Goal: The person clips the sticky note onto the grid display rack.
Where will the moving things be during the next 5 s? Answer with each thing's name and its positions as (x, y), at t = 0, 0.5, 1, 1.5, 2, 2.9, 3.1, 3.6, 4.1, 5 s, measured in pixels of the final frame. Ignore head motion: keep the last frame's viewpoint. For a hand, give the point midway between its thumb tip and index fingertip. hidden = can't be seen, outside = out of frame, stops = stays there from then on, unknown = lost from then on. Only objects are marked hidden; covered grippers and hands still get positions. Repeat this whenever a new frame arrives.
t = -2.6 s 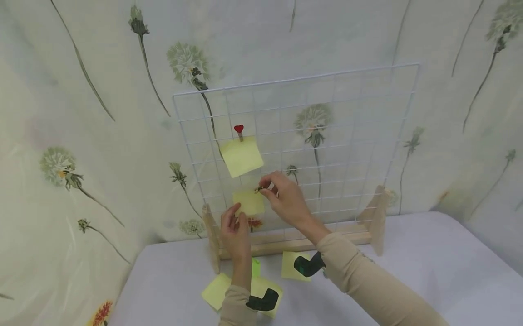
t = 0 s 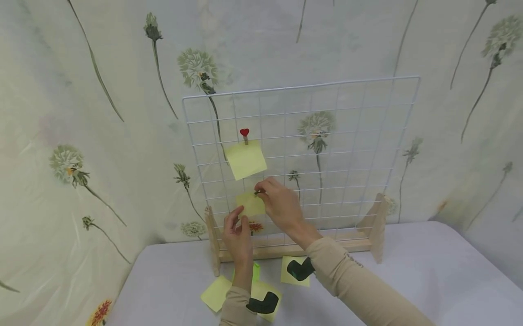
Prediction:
left hand: (255, 210) (255, 210) (254, 210) (250, 211) (251, 211) (253, 212) (254, 213) (261, 216) (273, 219) (296, 249)
right hand: (268, 192) (267, 192) (267, 190) (280, 205) (296, 220) (315, 228) (316, 231) (325, 235) (332, 241) (347, 249)

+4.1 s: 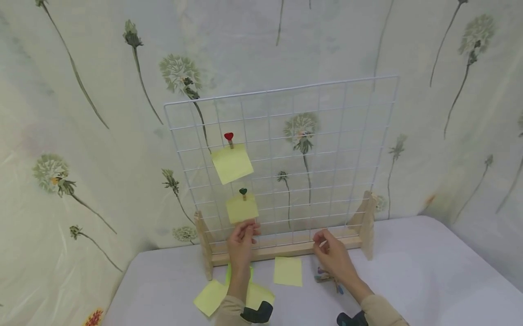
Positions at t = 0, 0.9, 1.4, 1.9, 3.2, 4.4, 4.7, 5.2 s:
yellow sticky note: (288, 272) (288, 272) (288, 272) (288, 272) (290, 272) (291, 259) (290, 255) (290, 255)
left hand: (264, 221) (288, 250) (284, 258) (286, 258) (288, 259) (287, 251) stops
right hand: (322, 240) (338, 247) (346, 250) (347, 251) (346, 251) (338, 253) (333, 257) (337, 254)

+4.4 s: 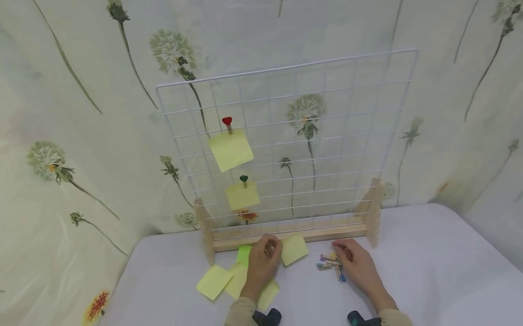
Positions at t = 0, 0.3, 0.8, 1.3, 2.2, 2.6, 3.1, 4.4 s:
yellow sticky note: (293, 249) (292, 245) (292, 245) (292, 243) (292, 219) (292, 210) (291, 202) (288, 174)
yellow heart clothespin: (333, 256) (333, 254) (334, 251) (336, 244) (340, 230) (339, 219) (333, 218) (326, 190)
left hand: (289, 240) (287, 239) (287, 239) (288, 238) (287, 213) (286, 202) (286, 193) (283, 165)
right hand: (342, 243) (337, 247) (341, 243) (349, 241) (349, 223) (348, 212) (339, 212) (336, 189)

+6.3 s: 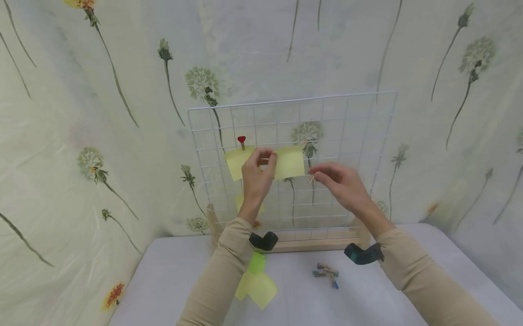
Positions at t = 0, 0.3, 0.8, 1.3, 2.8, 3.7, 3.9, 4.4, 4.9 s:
yellow sticky note: (289, 162) (288, 159) (288, 155) (287, 148) (286, 141) stops
yellow heart clothespin: (312, 177) (309, 175) (308, 163) (306, 149) (294, 123) (290, 120) stops
left hand: (285, 154) (283, 151) (284, 146) (283, 140) (280, 132) stops
right hand: (320, 173) (318, 169) (317, 161) (316, 147) (310, 125) (306, 120) (302, 122) stops

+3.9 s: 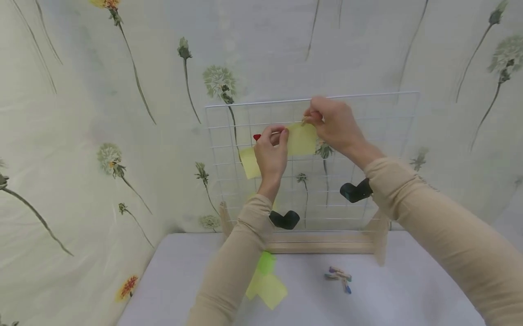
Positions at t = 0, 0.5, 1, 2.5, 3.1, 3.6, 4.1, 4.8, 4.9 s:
left hand: (295, 130) (296, 130) (296, 129) (284, 149) (281, 161) (280, 172) (278, 185) (279, 198) (279, 200)
right hand: (319, 122) (320, 122) (319, 122) (332, 156) (335, 185) (340, 203) (344, 233) (346, 256) (346, 258)

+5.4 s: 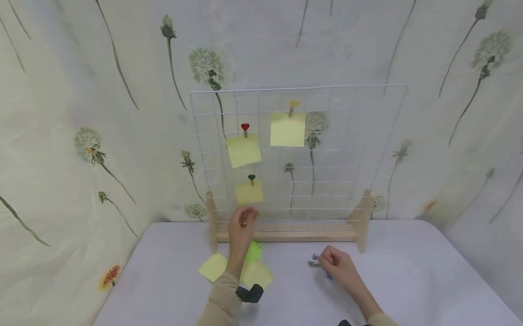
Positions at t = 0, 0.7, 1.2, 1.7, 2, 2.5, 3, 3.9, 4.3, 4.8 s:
left hand: (264, 209) (256, 220) (247, 231) (226, 236) (214, 245) (216, 260) (216, 263) (212, 260) (220, 257) (232, 250)
right hand: (331, 257) (339, 256) (351, 255) (351, 256) (350, 257) (347, 258) (345, 258) (346, 254) stops

